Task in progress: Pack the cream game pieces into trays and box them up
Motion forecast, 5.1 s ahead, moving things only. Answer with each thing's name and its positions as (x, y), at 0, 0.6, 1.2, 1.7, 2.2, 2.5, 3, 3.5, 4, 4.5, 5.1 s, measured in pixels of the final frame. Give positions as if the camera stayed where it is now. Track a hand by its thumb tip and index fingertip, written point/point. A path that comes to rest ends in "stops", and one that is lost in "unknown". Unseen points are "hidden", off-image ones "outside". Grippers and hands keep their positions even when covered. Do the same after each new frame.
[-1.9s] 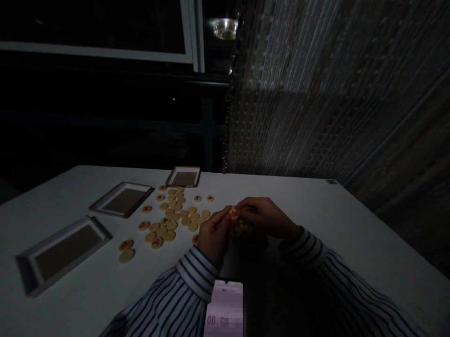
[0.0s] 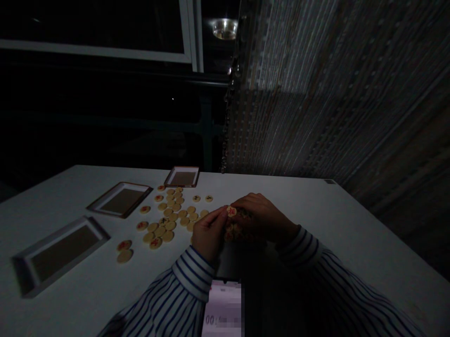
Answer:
round cream game piece with red character: (231, 212) (240, 201) (248, 203) (249, 207) (247, 209) stops
right hand: (234, 220)/(230, 209) (245, 209)/(241, 198) (250, 207)/(247, 200) (249, 210)/(248, 208) (249, 212)/(248, 209) (249, 211)/(249, 210) (249, 212)/(247, 209) (250, 212)/(248, 212) stops

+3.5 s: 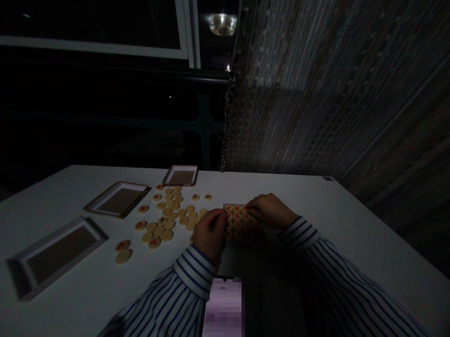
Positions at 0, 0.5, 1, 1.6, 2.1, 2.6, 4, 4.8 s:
left hand: (225, 214)/(227, 212) (226, 214)/(228, 213) (225, 214)/(227, 213) (225, 215)/(227, 213) (224, 214)/(226, 212) (223, 213)/(224, 211) (167, 212)/(172, 208) (137, 208)/(139, 199)
right hand: (249, 210)/(247, 210) (249, 210)/(248, 211) (246, 209)/(247, 210) (247, 210)/(247, 211) (253, 196)/(250, 197) (254, 195)/(250, 194) (229, 201)/(222, 199) (181, 197)/(181, 199)

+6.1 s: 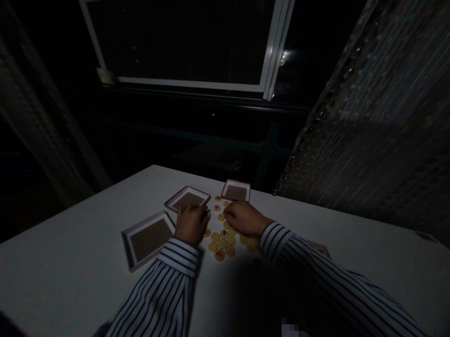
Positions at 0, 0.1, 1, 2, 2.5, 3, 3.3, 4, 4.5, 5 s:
round cream game piece with red character: hidden hidden (216, 210) (251, 230) (270, 255) (280, 255) (292, 245) (296, 246) (306, 242) (310, 248)
left hand: (209, 214)/(209, 210) (209, 213)/(209, 209) (218, 212)/(216, 201) (255, 235)/(251, 219) (273, 262)/(273, 244) (284, 264)/(283, 245) (296, 251)/(294, 233) (299, 253)/(294, 238) (310, 248)/(306, 234) (313, 255)/(308, 240)
right hand: (228, 215)/(224, 218) (228, 215)/(225, 218) (243, 217)/(237, 215) (292, 242)/(280, 233) (307, 333)/(295, 306) (320, 289)/(310, 281) (337, 265)/(325, 265) (337, 257)/(329, 255) (329, 243)/(320, 240) (320, 250)/(312, 246)

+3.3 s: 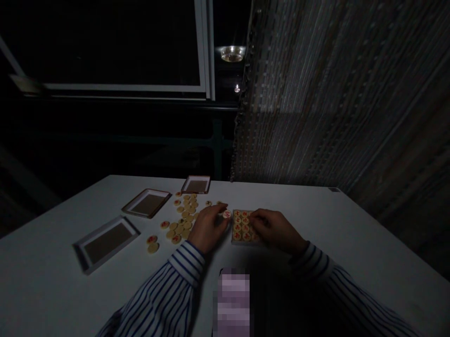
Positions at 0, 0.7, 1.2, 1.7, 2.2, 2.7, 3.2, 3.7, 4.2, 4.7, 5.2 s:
round cream game piece with red character: (226, 214) (234, 215) (240, 210) (242, 214) stops
left hand: (228, 218)/(228, 206) (235, 220)/(232, 210) (241, 214)/(239, 204) (243, 218)/(241, 209) (238, 216)/(241, 211) stops
right hand: (253, 219)/(249, 222) (258, 215)/(255, 216) (252, 206)/(248, 206) (247, 213)/(244, 212) stops

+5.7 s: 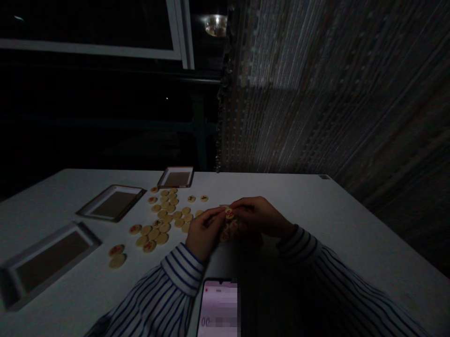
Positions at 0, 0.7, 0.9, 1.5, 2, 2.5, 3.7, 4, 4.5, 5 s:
round cream game piece with red character: (229, 213) (230, 213) (229, 214) (228, 214) (227, 213) (228, 212) (237, 201) (244, 197) (251, 197) (252, 202)
left hand: (228, 214)/(228, 210) (228, 214)/(228, 210) (230, 216)/(229, 210) (231, 216)/(229, 210) (226, 213)/(226, 211) (225, 213)/(228, 209) (221, 215)/(222, 211) (222, 218)/(225, 213) stops
right hand: (234, 213)/(228, 210) (232, 215)/(227, 211) (233, 214)/(227, 211) (233, 213)/(228, 213) (229, 221)/(226, 211) (232, 213)/(228, 210) (240, 209)/(236, 198) (248, 203)/(243, 195) (254, 201)/(249, 194) (254, 204)/(251, 202)

